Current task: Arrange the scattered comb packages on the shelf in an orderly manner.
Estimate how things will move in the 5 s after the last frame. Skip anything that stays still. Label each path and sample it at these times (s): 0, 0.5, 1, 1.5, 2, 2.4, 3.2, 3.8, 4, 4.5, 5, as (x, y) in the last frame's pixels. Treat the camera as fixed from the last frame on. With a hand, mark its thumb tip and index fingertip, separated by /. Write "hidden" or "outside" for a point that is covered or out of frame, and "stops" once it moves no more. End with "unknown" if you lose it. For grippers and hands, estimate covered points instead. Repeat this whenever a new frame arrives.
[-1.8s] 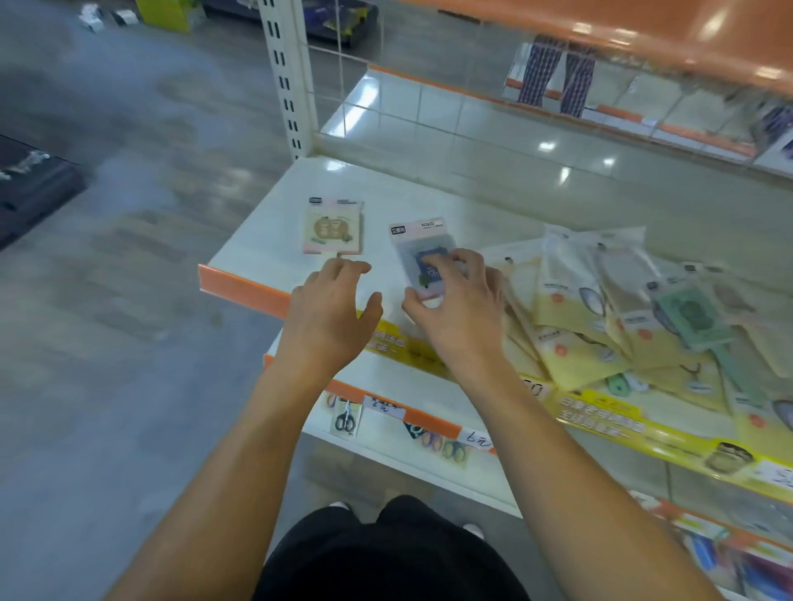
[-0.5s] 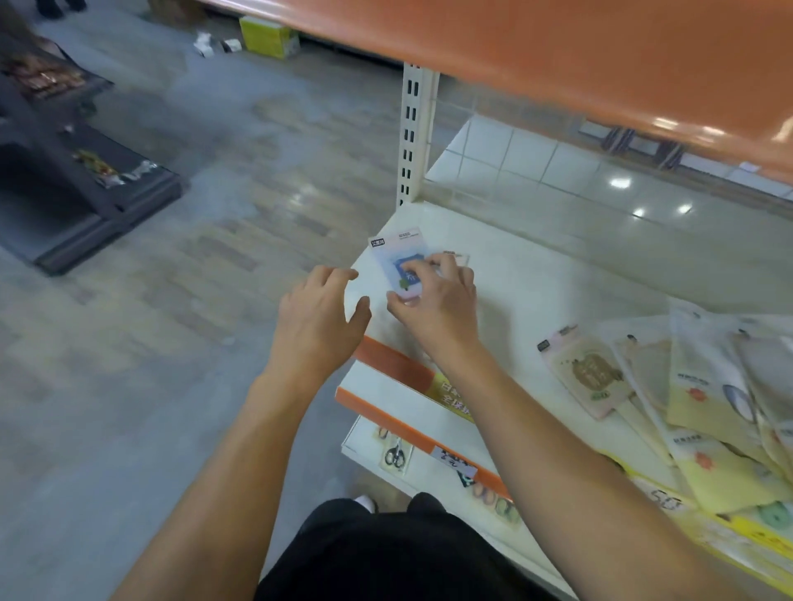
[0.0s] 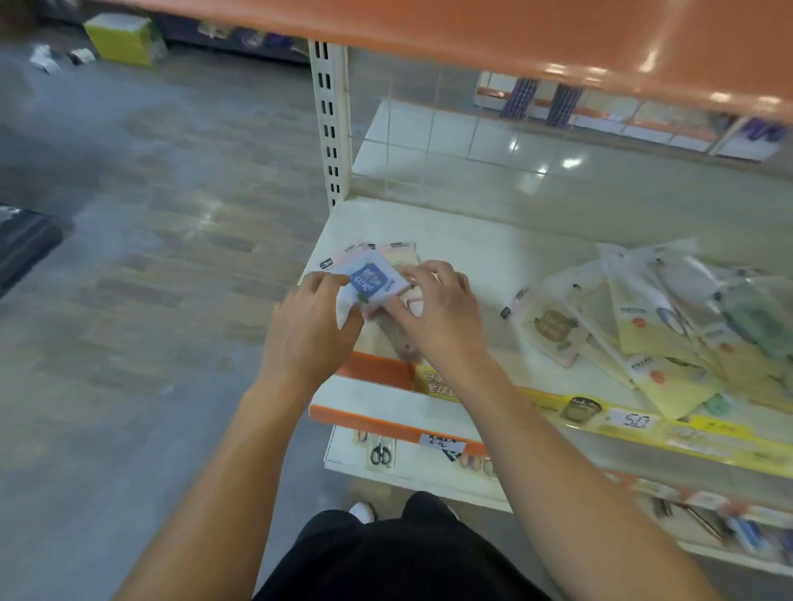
green square paddle comb package: (758, 316) (758, 316) (758, 316) (758, 316) (758, 316) (750, 320) (732, 328) (652, 333) (609, 327) (462, 311) (414, 312)
left hand: (356, 307)/(344, 285) (543, 343)/(539, 301) (739, 430)/(734, 385) outside (780, 393)/(768, 351) (784, 355)/(765, 319) (787, 373)/(748, 335) (689, 391)/(654, 354) (641, 386)/(609, 348) (455, 368)/(429, 336) (404, 366)/(378, 331)
right hand: (391, 299)/(405, 273) (572, 358)/(598, 326) (777, 440)/outside outside outside (769, 347)/(783, 316) (771, 362)/(776, 329) (700, 373)/(692, 325) (652, 367)/(648, 320) (477, 349)/(483, 302) (420, 346)/(431, 302)

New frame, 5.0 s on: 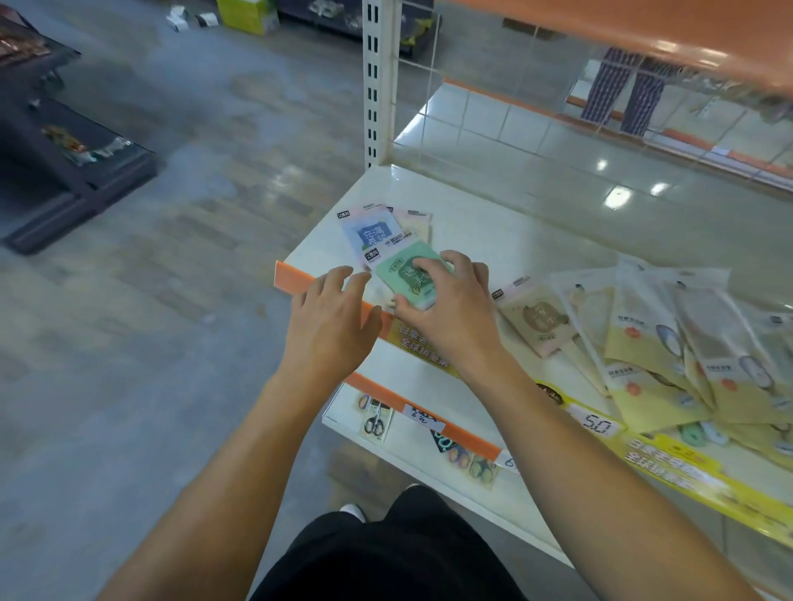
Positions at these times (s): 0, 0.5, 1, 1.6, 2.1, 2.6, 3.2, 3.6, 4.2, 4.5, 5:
green square paddle comb package: (408, 271) (403, 243) (414, 227) (429, 236) stops
left hand: (377, 309)/(363, 274) (373, 277)/(359, 246) (373, 254)/(363, 226) (360, 258)/(361, 231) (453, 310)/(463, 279) (630, 433)/(646, 391) outside outside outside outside outside
right hand: (397, 295)/(419, 260) (395, 262)/(413, 234) (397, 235)/(426, 220) (394, 245)/(439, 236) (491, 325)/(524, 310) (680, 447)/(723, 437) outside outside outside outside outside

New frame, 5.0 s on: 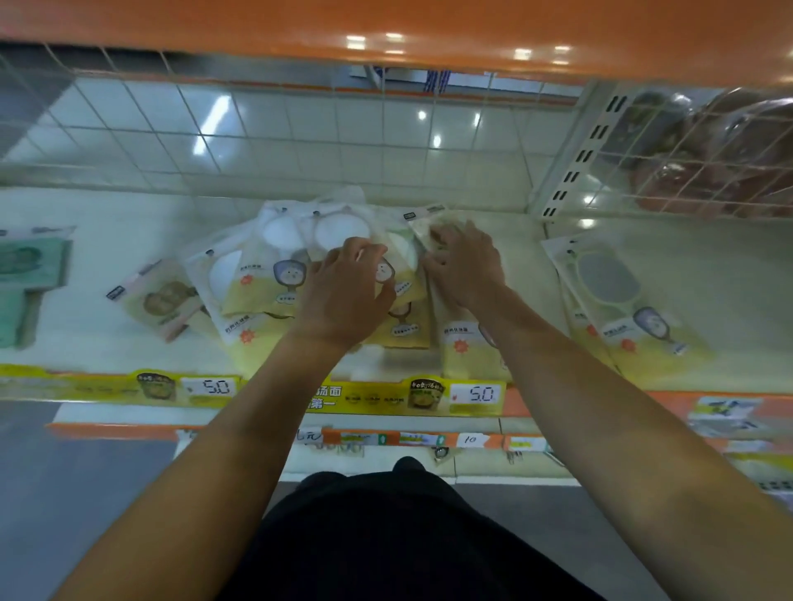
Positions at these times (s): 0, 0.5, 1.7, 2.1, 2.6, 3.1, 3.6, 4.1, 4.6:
cream square paddle comb package: (439, 230) (439, 244) (17, 307) outside outside outside outside stops
left hand: (391, 279)/(381, 250) (386, 296)/(375, 267) outside outside outside outside outside outside (124, 316)/(135, 278)
right hand: (426, 253)/(436, 235) (424, 266)/(433, 242) outside/(1, 307) outside outside outside outside (19, 302)/(53, 269) (157, 300)/(203, 271)

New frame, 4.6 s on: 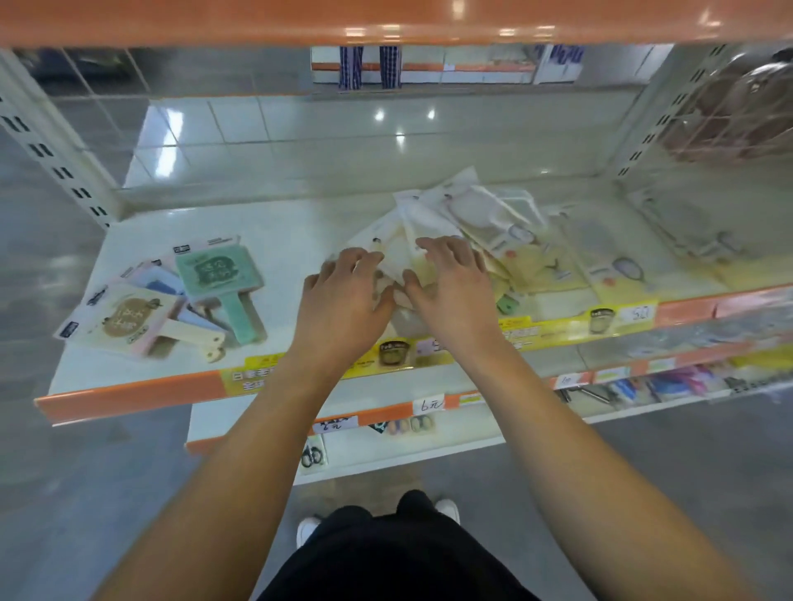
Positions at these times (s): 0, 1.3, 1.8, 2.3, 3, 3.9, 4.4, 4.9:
pink oval comb in yellow pouch: (499, 229) (499, 229) (499, 229) (491, 218) (485, 229) (522, 230) (581, 226) (683, 210)
left hand: (385, 290)/(375, 260) (499, 274)/(485, 247) (478, 258)/(467, 234) (485, 244)/(466, 225) (479, 273)/(456, 251) (513, 259)/(499, 237) (588, 252)/(567, 229) (698, 233)/(680, 208)
right hand: (411, 271)/(421, 247) (509, 274)/(517, 247) (491, 237)/(499, 215) (477, 242)/(480, 214) (483, 244)/(476, 229) (526, 254)/(523, 239) (587, 248)/(583, 231) (693, 224)/(686, 209)

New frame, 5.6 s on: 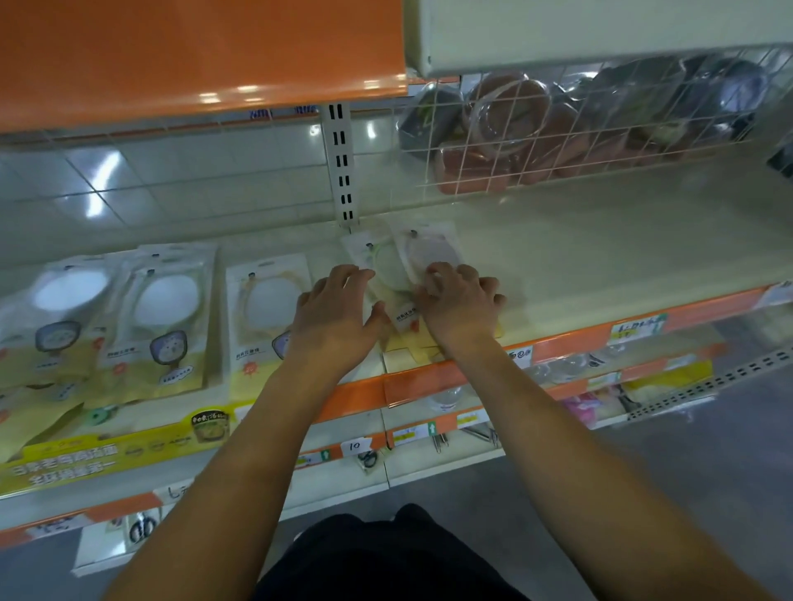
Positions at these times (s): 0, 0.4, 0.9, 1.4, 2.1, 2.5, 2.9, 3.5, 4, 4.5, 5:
green oval comb in yellow pouch: (165, 325) (165, 325) (165, 325) (165, 325) (165, 325) (165, 325) (133, 304) (135, 312) (168, 296) (282, 284) (359, 268)
left hand: (379, 299)/(369, 268) (369, 307)/(356, 276) (304, 333)/(287, 304) (198, 352)/(183, 325) (57, 345)/(54, 317) (38, 352)/(39, 326) (33, 368)/(30, 339) (39, 368)/(40, 335) (88, 346)/(94, 313) (229, 326)/(228, 292) (332, 306)/(321, 275)
right hand: (418, 287)/(433, 277) (404, 281)/(433, 260) (341, 284)/(360, 254) (244, 303)/(260, 267) (104, 320)/(140, 279) (86, 340)/(141, 290) (92, 342)/(138, 302) (120, 343)/(130, 320) (146, 331)/(157, 305) (271, 318)/(275, 290) (360, 297)/(357, 266)

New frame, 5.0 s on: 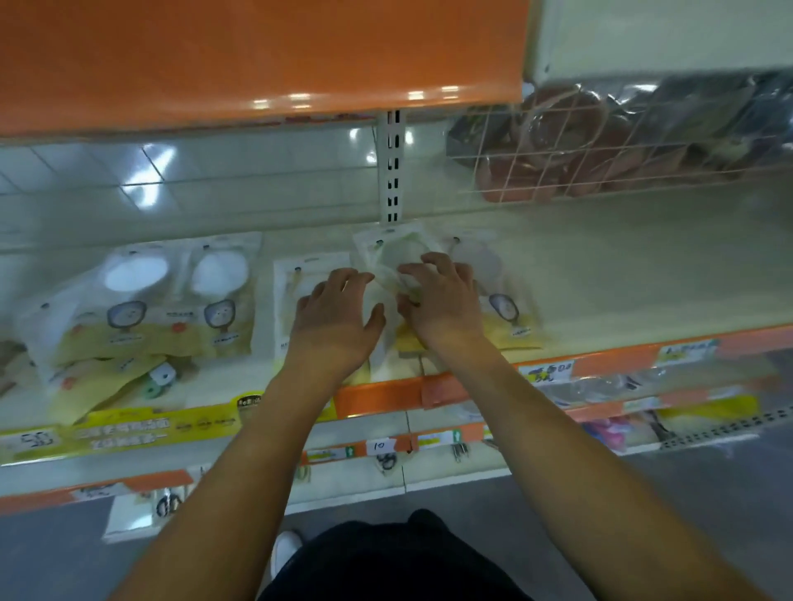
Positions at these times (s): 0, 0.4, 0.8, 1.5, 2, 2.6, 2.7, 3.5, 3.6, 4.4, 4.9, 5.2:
green oval comb in yellow pouch: (404, 269) (418, 267) (422, 282) (442, 295) stops
yellow oval comb in yellow pouch: (297, 304) (297, 304) (297, 304) (297, 304) (297, 304) (297, 304) (291, 296) (271, 303) (267, 301) (410, 265) (464, 263) (471, 265)
left hand: (378, 304)/(369, 274) (397, 303)/(381, 274) (403, 310)/(387, 281) (329, 325)/(312, 297) (243, 320)/(238, 290) (217, 313)/(219, 284) (212, 310)/(214, 283) (198, 309)/(204, 287) (199, 311)/(205, 289) (358, 290)/(358, 262) (413, 286)/(407, 258) (419, 295)/(411, 266)
right hand: (403, 297)/(402, 267) (415, 299)/(415, 263) (412, 323)/(421, 280) (341, 315)/(353, 264) (269, 323)/(300, 277) (262, 320)/(303, 286) (263, 323)/(299, 294) (261, 326)/(270, 305) (261, 322)/(269, 302) (396, 277)/(409, 267) (448, 273)/(468, 255) (449, 279)/(469, 265)

